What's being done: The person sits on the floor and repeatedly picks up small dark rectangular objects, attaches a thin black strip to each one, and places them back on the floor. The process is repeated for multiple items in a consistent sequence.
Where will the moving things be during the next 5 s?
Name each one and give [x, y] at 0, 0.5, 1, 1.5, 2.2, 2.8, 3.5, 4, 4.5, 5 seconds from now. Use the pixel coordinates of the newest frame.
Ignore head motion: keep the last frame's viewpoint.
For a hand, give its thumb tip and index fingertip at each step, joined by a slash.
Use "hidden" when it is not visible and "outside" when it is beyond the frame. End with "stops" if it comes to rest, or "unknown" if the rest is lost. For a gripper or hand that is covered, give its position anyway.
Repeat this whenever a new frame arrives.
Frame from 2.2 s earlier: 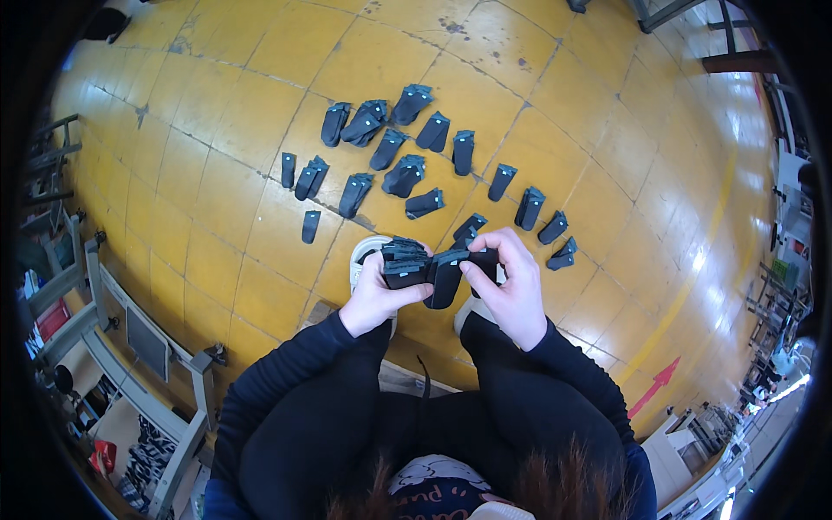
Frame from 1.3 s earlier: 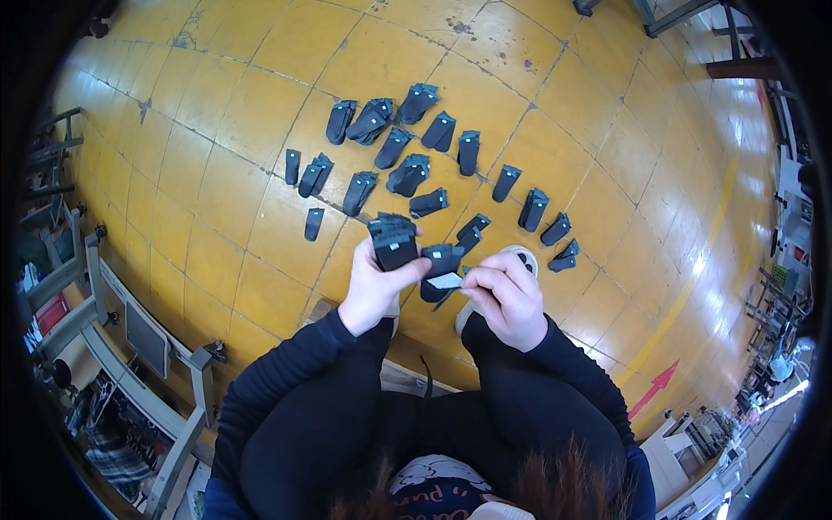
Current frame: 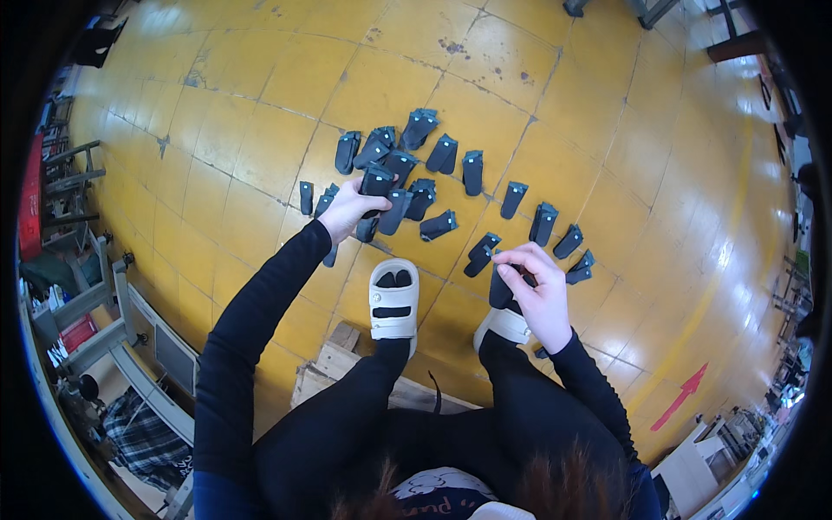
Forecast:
stack of dark fabric pieces: [377, 186] [375, 212] [424, 267] [439, 293] [434, 284] [321, 186] [344, 197] [437, 277] [425, 271] [427, 280]
dark fabric piece with green sticker: [502, 286] [496, 295] [507, 297] [514, 302] [511, 299] [514, 297] [488, 262] [482, 265] [467, 256] [470, 260]
dark fabric piece with green sticker: hidden hidden [455, 249] [480, 273] [477, 267] hidden hidden hidden hidden hidden
left hand: [389, 206]/[395, 184] [385, 229]/[391, 207] [422, 292]/[442, 263] [440, 319]/[466, 287] [437, 313]/[458, 279] [336, 196]/[339, 170] [360, 213]/[361, 186] [436, 307]/[460, 278] [426, 301]/[448, 271] [430, 309]/[450, 278]
right hand: [503, 270]/[499, 260] [498, 280]/[493, 272] [492, 275]/[491, 257] [492, 272]/[490, 276] [495, 270]/[493, 260] [500, 270]/[494, 259] [511, 261]/[506, 237] [509, 265]/[503, 241] [494, 299]/[488, 290] [473, 308]/[460, 279]

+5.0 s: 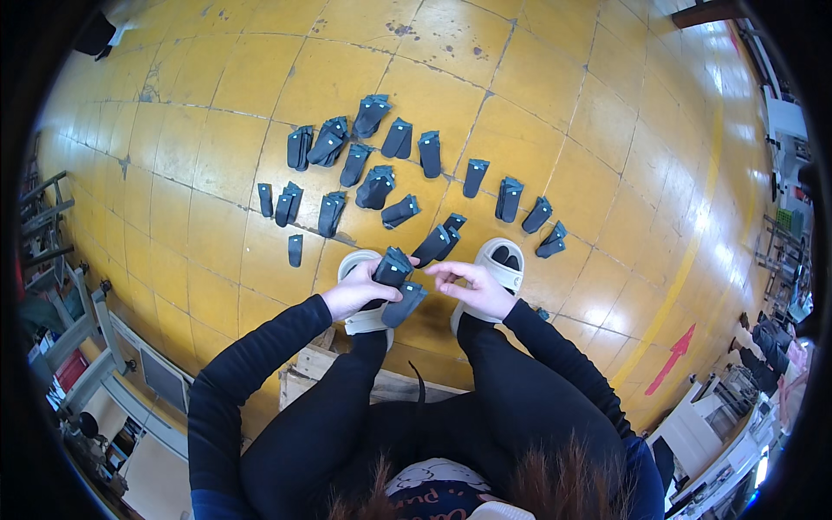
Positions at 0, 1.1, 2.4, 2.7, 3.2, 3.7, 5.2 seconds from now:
stack of dark fabric pieces: [391, 270] [377, 244] [388, 254] [383, 253] [383, 255] [392, 274] [386, 287]
dark fabric piece with green sticker: [433, 244] [430, 166] stops
dark fabric piece with green sticker: hidden hidden [411, 257] [411, 260] [414, 279] [440, 255] [401, 301]
left hand: [398, 300]/[415, 265] [396, 267]/[396, 236] [404, 265]/[411, 243] [400, 262]/[408, 242] [395, 263]/[404, 255] [406, 290]/[418, 274] [382, 310]/[381, 300]
right hand: [442, 293]/[426, 265] [441, 197]/[436, 183] [426, 256]/[425, 252] [427, 267]/[428, 265] [437, 274]/[435, 271] [463, 253]/[460, 251] [476, 267]/[472, 264]

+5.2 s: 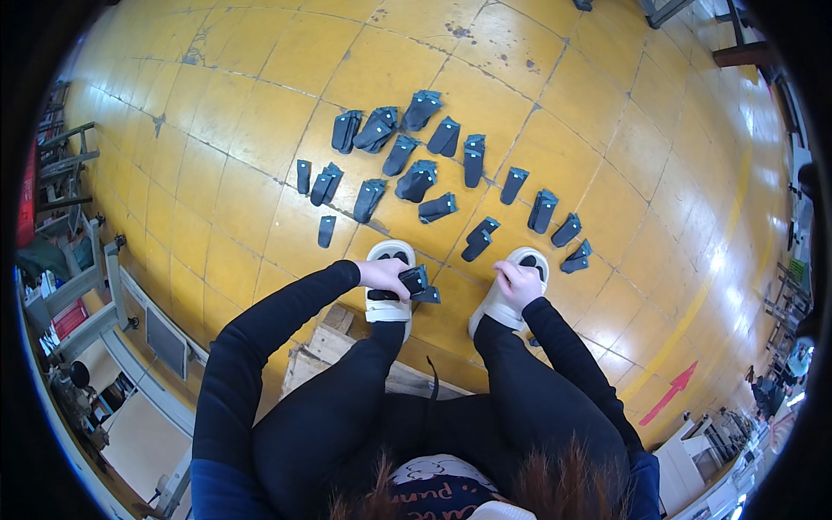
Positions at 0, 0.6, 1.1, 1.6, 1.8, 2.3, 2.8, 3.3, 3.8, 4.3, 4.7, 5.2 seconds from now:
stack of dark fabric pieces: [412, 279] [411, 277] [408, 277] [410, 277] [409, 277] [410, 277] [412, 277] [411, 276] [411, 276] [414, 276] [411, 264] [378, 280]
dark fabric piece with green sticker: [425, 295] [428, 293] [426, 293] [427, 292] [426, 293] [428, 292] [429, 292] [429, 292] [429, 292] [430, 289] [434, 258] [403, 261]

